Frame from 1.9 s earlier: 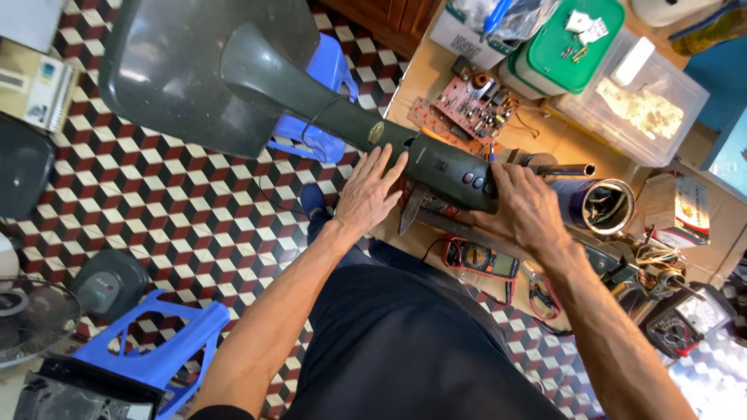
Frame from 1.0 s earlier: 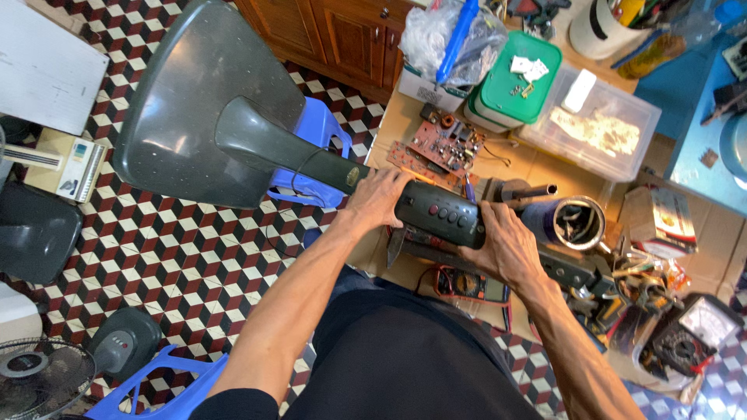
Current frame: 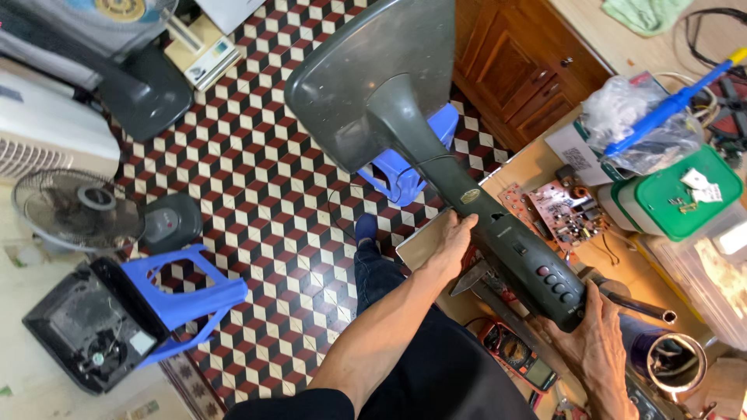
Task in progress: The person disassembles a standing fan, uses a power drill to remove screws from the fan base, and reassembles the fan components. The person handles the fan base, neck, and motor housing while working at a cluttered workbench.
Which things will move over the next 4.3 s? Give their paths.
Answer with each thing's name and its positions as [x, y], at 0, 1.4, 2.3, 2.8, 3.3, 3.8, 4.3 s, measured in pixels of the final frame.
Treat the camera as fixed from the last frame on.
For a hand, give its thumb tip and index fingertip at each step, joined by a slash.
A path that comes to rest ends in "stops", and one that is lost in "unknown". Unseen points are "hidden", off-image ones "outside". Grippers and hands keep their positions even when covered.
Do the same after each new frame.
dark grey standing fan body with base: [465, 195] [469, 179] outside outside outside outside outside
left hand: [475, 218]/[461, 205] [513, 269]/[575, 233] [427, 45]/outside [372, 41]/outside [361, 35]/outside [363, 40]/outside outside
right hand: [542, 321]/[593, 280] [635, 328]/[620, 316] outside outside outside outside outside

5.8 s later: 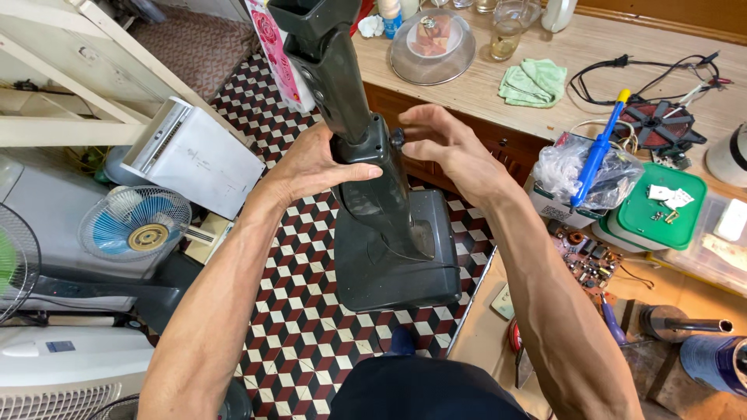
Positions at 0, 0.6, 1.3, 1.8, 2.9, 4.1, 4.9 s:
dark grey standing fan body with base: [371, 181] [373, 184] [373, 171] [389, 175] [355, 189] [361, 180] [338, 175]
small black locking knob: [398, 138] [398, 146] [453, 187] hidden hidden hidden hidden
left hand: [377, 178]/[369, 139] [378, 183]/[368, 145] [372, 180]/[366, 129] [380, 187]/[375, 129] [346, 215]/[341, 137] [352, 214]/[344, 129] [358, 211]/[343, 140]
right hand: [397, 134]/[398, 117] [398, 136]/[399, 138] [457, 196]/[464, 175] [581, 287]/[595, 282] [360, 215]/[365, 136] [369, 204]/[371, 132] [336, 164]/[360, 98]

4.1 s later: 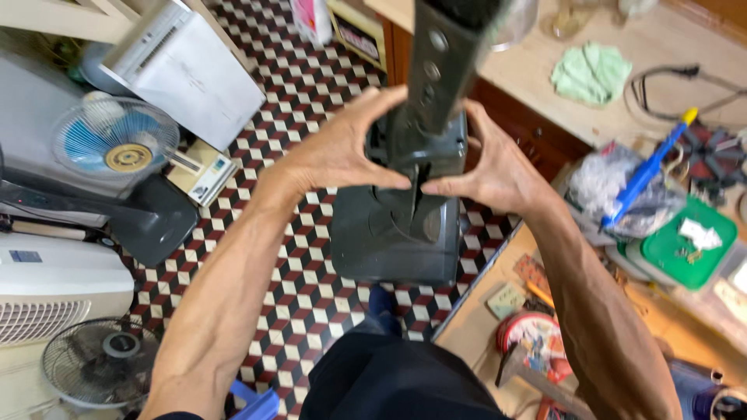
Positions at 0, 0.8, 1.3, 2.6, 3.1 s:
dark grey standing fan body with base: [420, 157] [403, 151] [412, 151] [401, 145] [396, 137]
left hand: [402, 195]/[413, 93] [416, 196]/[413, 107] [395, 152]/[417, 104] [407, 180]/[417, 94] [419, 176]/[413, 94]
right hand: [425, 188]/[442, 103] [419, 143]/[457, 62] [436, 180]/[459, 110] [419, 165]/[448, 89] [396, 127]/[445, 34]

